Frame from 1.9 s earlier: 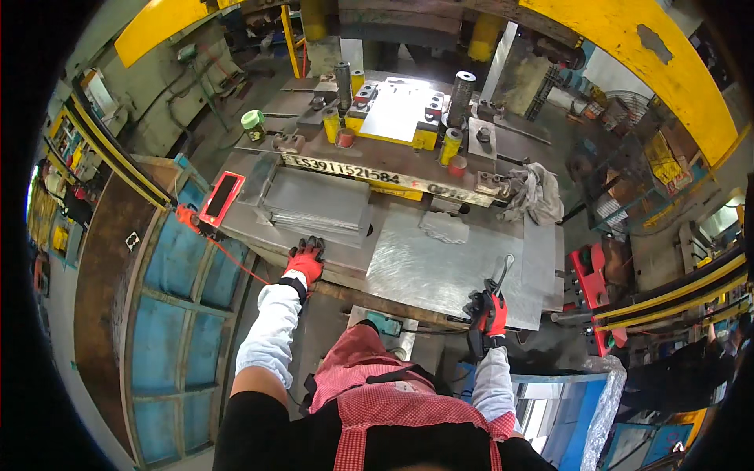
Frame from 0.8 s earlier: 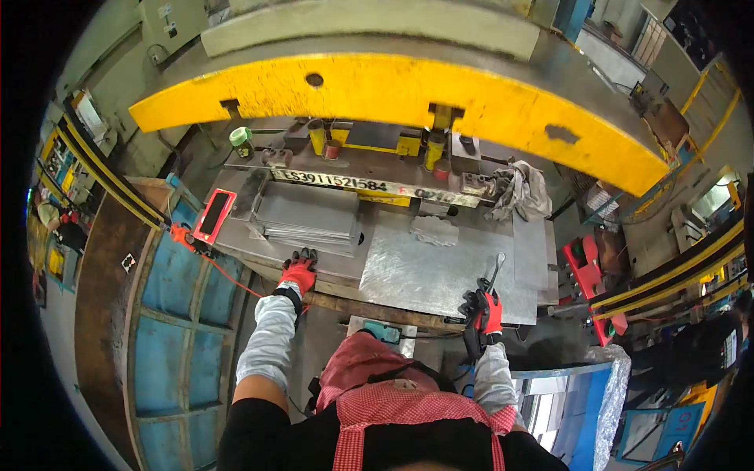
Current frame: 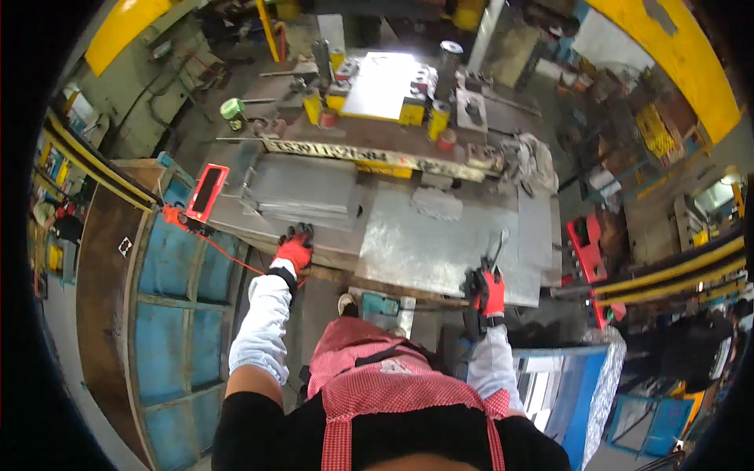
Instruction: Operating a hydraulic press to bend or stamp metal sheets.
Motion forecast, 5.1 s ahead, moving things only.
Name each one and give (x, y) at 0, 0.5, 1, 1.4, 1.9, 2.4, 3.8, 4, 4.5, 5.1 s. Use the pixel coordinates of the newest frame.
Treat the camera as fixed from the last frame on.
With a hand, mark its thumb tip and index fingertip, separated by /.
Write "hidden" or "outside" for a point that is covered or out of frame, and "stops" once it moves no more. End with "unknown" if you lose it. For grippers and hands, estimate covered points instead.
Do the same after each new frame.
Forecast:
metal pickup tool with round head: (497, 252) (418, 108) (438, 117) (457, 227) (428, 196) (410, 192) (479, 254) stops
rectangular metal sheet: (381, 86) (381, 86) (375, 93) (374, 92) (361, 199) (376, 192) (375, 104) (374, 102) (372, 101) (366, 117)
small stamped metal plate: hidden hidden (412, 89) (439, 209) hidden hidden (436, 204) stops
left hand: (312, 250)/(309, 234) (318, 244)/(310, 242) (362, 117)/(377, 116) (352, 134)/(362, 116) (319, 157)/(329, 143) (308, 147)/(333, 141) (344, 127)/(365, 127) stops
right hand: (482, 272)/(485, 259) (418, 143)/(423, 126) (429, 155)/(431, 140) (457, 255)/(459, 240) (445, 240)/(446, 197) (420, 235)/(420, 202) (469, 272)/(474, 260) stops

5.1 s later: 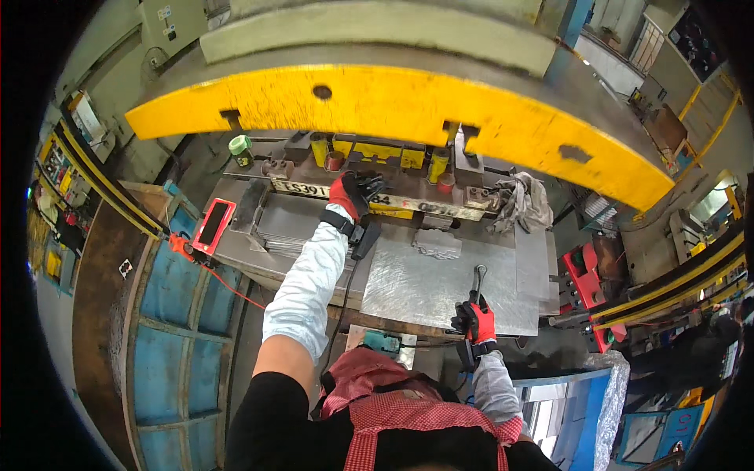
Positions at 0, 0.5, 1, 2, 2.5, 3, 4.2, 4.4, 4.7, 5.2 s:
metal pickup tool with round head: (477, 287) (479, 288) (477, 286) (420, 142) (461, 267) (467, 257) (414, 253) (417, 218) (413, 200) (419, 195)
rectangular metal sheet: (371, 159) (381, 142) (379, 141) (363, 158) (180, 292) (124, 275) hidden hidden hidden hidden
rectangular metal sheet: (291, 221) (291, 221) (291, 221) (291, 221) (291, 221) (291, 221) (332, 173) (359, 139) (358, 126) (365, 135)
small stamped metal plate: hidden hidden hidden (391, 116) (433, 241) stops
left hand: (350, 170)/(368, 168) (354, 166)/(371, 168) (348, 167)/(364, 168) (331, 194)/(347, 186) (159, 340)/(163, 327) (187, 264)/(199, 262) (326, 213)/(338, 206) (355, 164)/(363, 163) (351, 159)/(364, 159) (362, 171)/(379, 173)
right hand: (468, 305)/(471, 293) (468, 303)/(471, 299) (466, 307)/(467, 300) (427, 178)/(427, 170) (468, 298)/(469, 295) (466, 283)/(467, 278) (427, 302)/(423, 276) (427, 258)/(424, 247) (424, 234)/(424, 236) (429, 235)/(427, 234)

